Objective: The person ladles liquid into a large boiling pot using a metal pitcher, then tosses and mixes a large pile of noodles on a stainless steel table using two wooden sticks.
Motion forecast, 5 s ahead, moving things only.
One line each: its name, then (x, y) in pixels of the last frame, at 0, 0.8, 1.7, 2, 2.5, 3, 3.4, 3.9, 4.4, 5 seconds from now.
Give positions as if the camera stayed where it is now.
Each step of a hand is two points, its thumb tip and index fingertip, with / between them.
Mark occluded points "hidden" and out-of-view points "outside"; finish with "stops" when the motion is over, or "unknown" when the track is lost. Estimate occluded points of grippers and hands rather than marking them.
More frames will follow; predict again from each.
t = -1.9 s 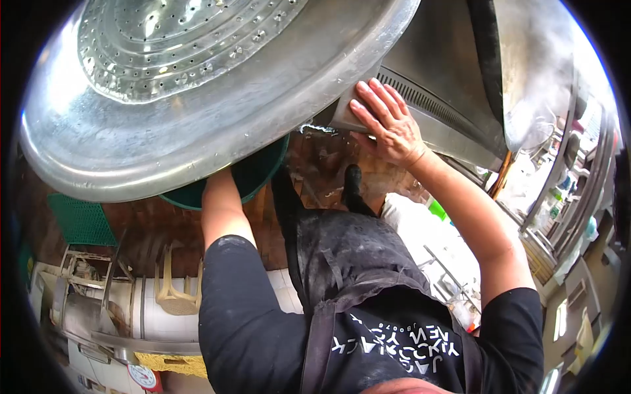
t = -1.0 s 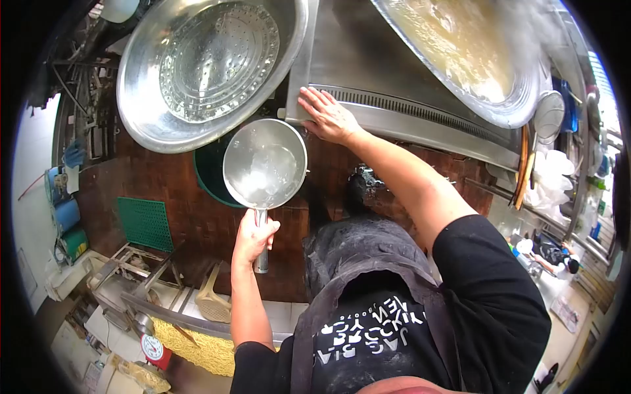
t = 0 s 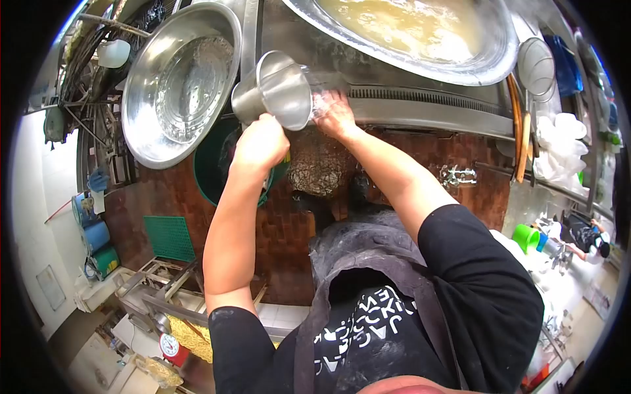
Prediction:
metal pitcher with long handle: (273, 92) (208, 192) (253, 173) (262, 169) (238, 176) (222, 144) (288, 10) outside outside (217, 183)
left hand: (280, 138)/(266, 131) (216, 219)/(216, 223) (264, 174)/(261, 173) (256, 185)/(257, 180) (241, 210)/(238, 206) (243, 201)/(236, 191) (286, 84)/(273, 75) outside (260, 29)/(249, 22) (229, 207)/(228, 205)
right hand: (311, 110)/(316, 95) (290, 105)/(298, 101) (287, 105)/(291, 102) (287, 106)/(292, 102) (290, 104)/(298, 103) (317, 119)/(309, 97) (376, 132)/(374, 114) (375, 127)/(373, 116) (371, 129)/(370, 114) (267, 135)/(256, 102)

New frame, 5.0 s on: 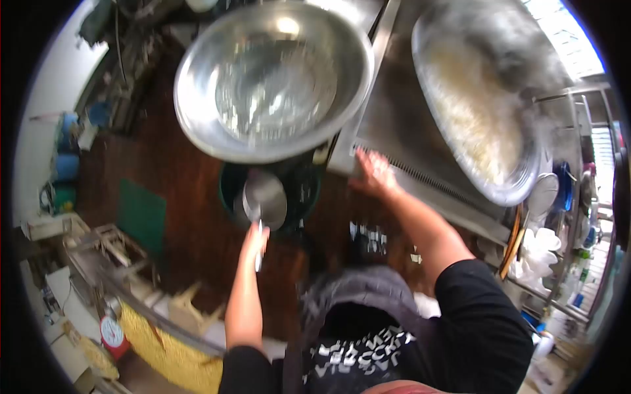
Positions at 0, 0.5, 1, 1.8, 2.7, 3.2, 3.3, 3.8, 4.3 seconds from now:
metal pitcher with long handle: (262, 199) (273, 191) (279, 193) (297, 198) (520, 113) (573, 81) (563, 76) (275, 227) (270, 191)
left hand: (268, 230)/(264, 226) (277, 203)/(273, 205) (292, 199)/(285, 187) (299, 243)/(292, 233) (501, 144)/(495, 142) (550, 96)/(549, 80) (540, 103)/(538, 89) (276, 275)/(271, 276) (278, 209)/(274, 208)
right hand: (353, 184)/(361, 150) (350, 178)/(357, 148) (352, 178)/(357, 148) (360, 183)/(365, 152) (469, 250)/(473, 238) (467, 244)/(469, 232) (458, 239)/(461, 227) (367, 189)/(373, 159) (350, 178)/(353, 148)

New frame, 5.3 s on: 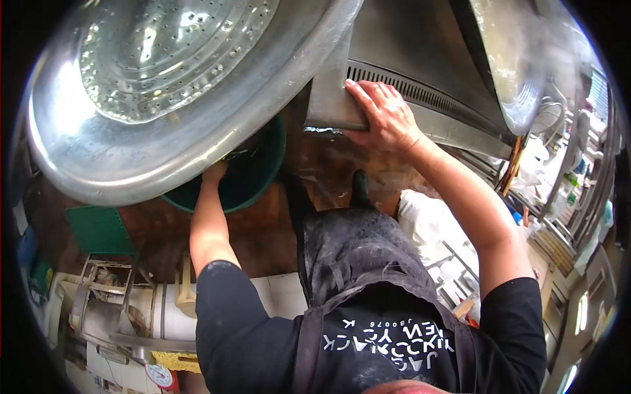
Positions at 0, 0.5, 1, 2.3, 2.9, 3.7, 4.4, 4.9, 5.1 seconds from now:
metal pitcher with long handle: (238, 152) (258, 181) (534, 242) (608, 163) (205, 211) (214, 176) (223, 150) (328, 216) (473, 242)
left hand: (228, 155)/(220, 144) (277, 237)/(264, 224) (478, 295)/(475, 291) (541, 228)/(551, 201) (235, 243)/(226, 236) (243, 134)/(232, 129) (225, 196)/(216, 185) (339, 276)/(321, 262) (432, 299)/(422, 288)
right hand: (353, 130)/(350, 81) (365, 142)/(368, 91) (475, 182)/(488, 165) (468, 195)/(478, 183) (337, 141)/(333, 93) (341, 133)/(330, 80) (340, 131)/(334, 82) (387, 148)/(392, 114) (462, 180)/(475, 165)

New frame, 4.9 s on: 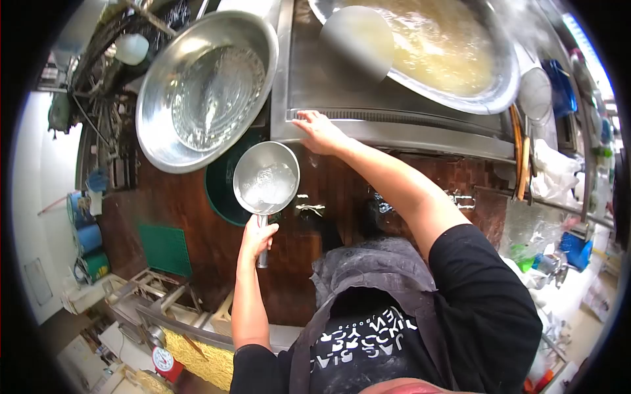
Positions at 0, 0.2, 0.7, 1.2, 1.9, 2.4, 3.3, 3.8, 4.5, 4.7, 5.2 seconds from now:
metal pitcher with long handle: (266, 178) (296, 146) (413, 13) outside (243, 204) (250, 189) (235, 187) (225, 186) (249, 178) (302, 126) outside
left hand: (277, 226)/(270, 217) (306, 214)/(295, 202) (393, 59)/(384, 58) outside (249, 250)/(244, 249) (261, 205)/(261, 205) (263, 180)/(261, 180) (243, 199)/(240, 199) (274, 226)/(264, 218) (318, 196)/(305, 183) (428, 38)/(408, 26)
right hand: (304, 143)/(295, 121) (372, 152)/(368, 133) (464, 190)/(467, 179) (460, 194)/(463, 183) (314, 154)/(306, 125) (286, 146)/(276, 117) (290, 146)/(278, 117) (287, 145)/(275, 117) (347, 153)/(342, 134) (422, 179)/(419, 165) (463, 205)/(462, 194)

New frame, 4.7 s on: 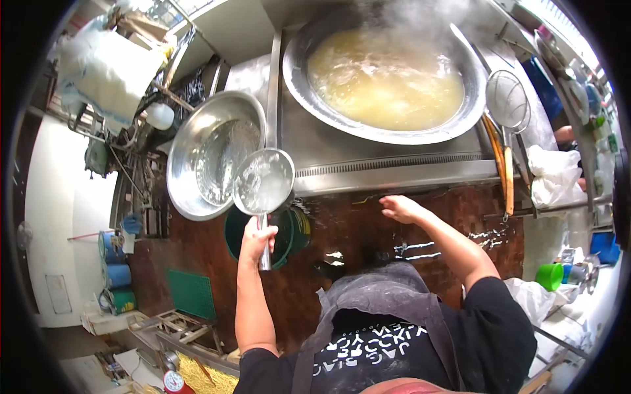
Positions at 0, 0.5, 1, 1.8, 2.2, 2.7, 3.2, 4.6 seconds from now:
metal pitcher with long handle: (263, 181) (318, 59) outside (228, 253) (264, 238) hidden hidden (305, 111)
left hand: (276, 228)/(270, 220) (319, 103)/(308, 99) (328, 12)/(321, 6) (238, 270)/(238, 274) (271, 246)/(272, 249) (283, 238)/(280, 235) (278, 238)/(277, 232) (299, 154)/(291, 154)
right hand: (383, 213)/(382, 202) (435, 232)/(435, 222) (418, 221)/(418, 211) (283, 200)/(274, 178) (284, 198)/(276, 176) (288, 198)/(279, 176) (288, 198)/(280, 177) (427, 223)/(427, 208)

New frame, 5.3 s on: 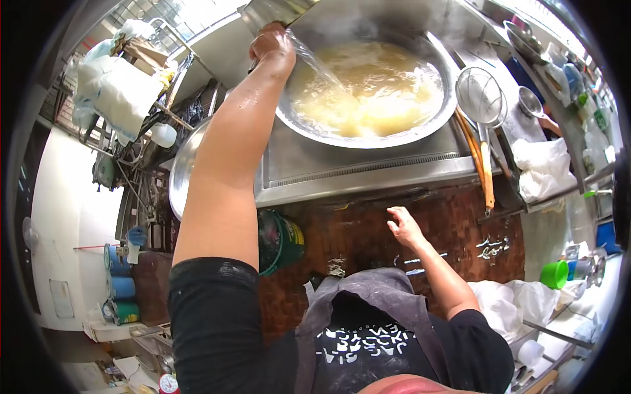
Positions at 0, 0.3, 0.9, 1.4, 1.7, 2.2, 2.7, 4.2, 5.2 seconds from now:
metal pitcher with long handle: (277, 11) (244, 113) (233, 252) (248, 247) (257, 245) (269, 241) (243, 235) (282, 16) (249, 247)
left hand: (282, 42)/(271, 33) (251, 151)/(247, 144) (241, 264)/(241, 268) (272, 248)/(269, 249) (275, 241)/(272, 239) (261, 250)/(259, 246) (248, 262)/(246, 261) (283, 47)/(279, 44) (256, 261)/(255, 260)
right hand: (388, 224)/(389, 211) (331, 214)/(327, 202) (268, 206)/(260, 187) (271, 205)/(263, 186) (274, 205)/(264, 186) (272, 204)/(263, 186) (271, 204)/(262, 185) (388, 221)/(387, 211) (269, 205)/(261, 186)

